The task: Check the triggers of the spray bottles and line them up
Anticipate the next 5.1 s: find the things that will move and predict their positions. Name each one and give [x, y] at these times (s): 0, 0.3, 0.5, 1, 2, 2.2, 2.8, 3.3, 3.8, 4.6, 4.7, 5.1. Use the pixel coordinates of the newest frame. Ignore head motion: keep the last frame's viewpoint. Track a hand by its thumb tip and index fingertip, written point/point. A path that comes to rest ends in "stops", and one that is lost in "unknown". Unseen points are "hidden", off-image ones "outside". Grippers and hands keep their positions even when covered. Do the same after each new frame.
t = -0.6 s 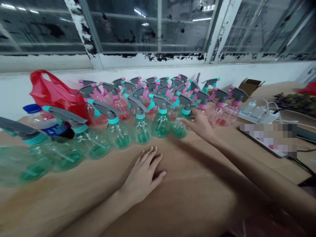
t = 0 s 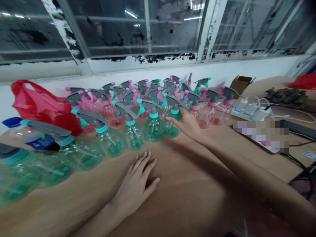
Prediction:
pink spray bottle: [193, 113] [193, 113] [193, 113] [190, 114] [180, 161] [175, 183] [176, 199] [174, 162] [171, 153] stops
left hand: [158, 179]/[156, 161] [157, 178]/[155, 161] [156, 177]/[156, 160] [152, 170]/[153, 157] [171, 180]/[164, 152] [177, 204]/[169, 167] [185, 228]/[177, 179] [164, 184]/[158, 164] [160, 184]/[158, 165] stops
right hand: [168, 118]/[174, 114] [172, 121]/[177, 113] [184, 120]/[184, 118] [191, 110]/[195, 107] [172, 171]/[183, 153] [165, 198]/[180, 173] [163, 193]/[154, 183] [162, 148]/[158, 144] [160, 144]/[163, 148] [162, 143]/[154, 135] stops

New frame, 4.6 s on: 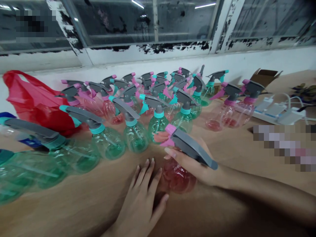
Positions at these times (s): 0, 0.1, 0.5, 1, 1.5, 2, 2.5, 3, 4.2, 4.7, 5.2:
right hand: [169, 152]/[159, 141] [168, 153]/[158, 140] [169, 154]/[159, 143] [169, 155]/[161, 145] [168, 154]/[162, 146] [168, 158]/[164, 151] [172, 147]/[166, 145] [171, 149]/[167, 145] [171, 149]/[167, 145] [169, 149]/[173, 152] [170, 148]/[166, 144]

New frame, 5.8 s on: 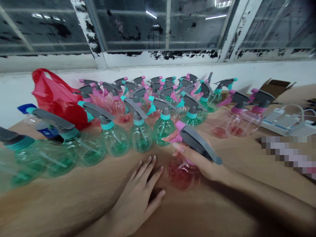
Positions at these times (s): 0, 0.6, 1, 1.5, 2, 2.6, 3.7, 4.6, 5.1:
right hand: [176, 146]/[171, 144] [175, 147]/[171, 144] [174, 146]/[178, 151] [175, 147]/[171, 144] [175, 147]/[171, 144] [175, 148]/[171, 145] [176, 146]/[176, 152] [178, 165]/[171, 144] [186, 174]/[183, 152]

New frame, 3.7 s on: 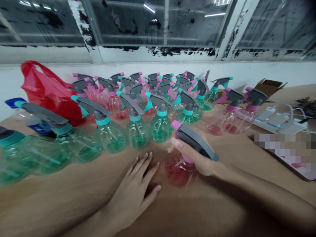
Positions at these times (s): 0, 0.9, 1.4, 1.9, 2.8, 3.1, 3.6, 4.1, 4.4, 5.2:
pink spray bottle: [183, 164] [180, 164] [181, 165] [211, 155] [202, 118] [203, 117] [204, 121] stops
pink spray bottle: [223, 118] [223, 118] [223, 118] [223, 118] [223, 118] [223, 118] [217, 117] [224, 125] [222, 155] [147, 199]
left hand: [159, 186]/[159, 165] [159, 186]/[159, 165] [158, 184]/[158, 164] [161, 185]/[160, 167] [205, 169]/[205, 154] [205, 168]/[205, 153] [201, 165]/[205, 152] [202, 164]/[205, 152] [206, 174]/[204, 145] unknown
right hand: [171, 142]/[172, 148] [173, 160]/[167, 140] [181, 170]/[178, 148] [215, 157]/[215, 149] [202, 118]/[207, 114] [204, 121]/[206, 111] [233, 111]/[237, 106] [232, 119]/[238, 116] [235, 151]/[242, 142] [102, 211]/[104, 185]

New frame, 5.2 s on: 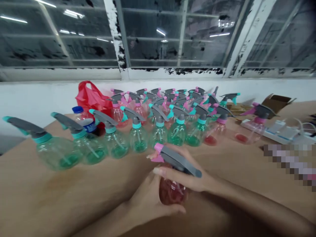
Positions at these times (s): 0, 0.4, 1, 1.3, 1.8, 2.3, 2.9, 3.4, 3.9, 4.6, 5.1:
pink spray bottle: [174, 184] [182, 170] [185, 169] [186, 170] stops
right hand: [157, 175]/[153, 163] [171, 150]/[166, 146] [175, 147]/[175, 148] [176, 149]/[173, 146] [176, 152]/[172, 144] [176, 150]/[173, 144] [177, 151]/[173, 145] [177, 151]/[173, 145] [177, 150]/[175, 146] [178, 150]/[176, 144] [178, 150]/[174, 143]

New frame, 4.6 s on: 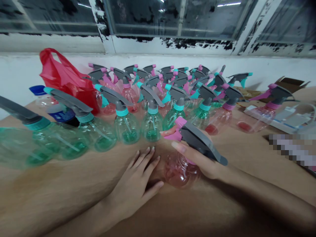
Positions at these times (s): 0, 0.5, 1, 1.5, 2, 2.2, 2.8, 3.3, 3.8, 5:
right hand: [173, 147]/[171, 139] [173, 148]/[169, 137] [172, 149]/[169, 133] [174, 147]/[173, 148] [172, 149]/[169, 137] [172, 148]/[169, 138] [173, 148]/[170, 137] [173, 146]/[173, 141] [173, 146]/[172, 138] [175, 145]/[177, 148]

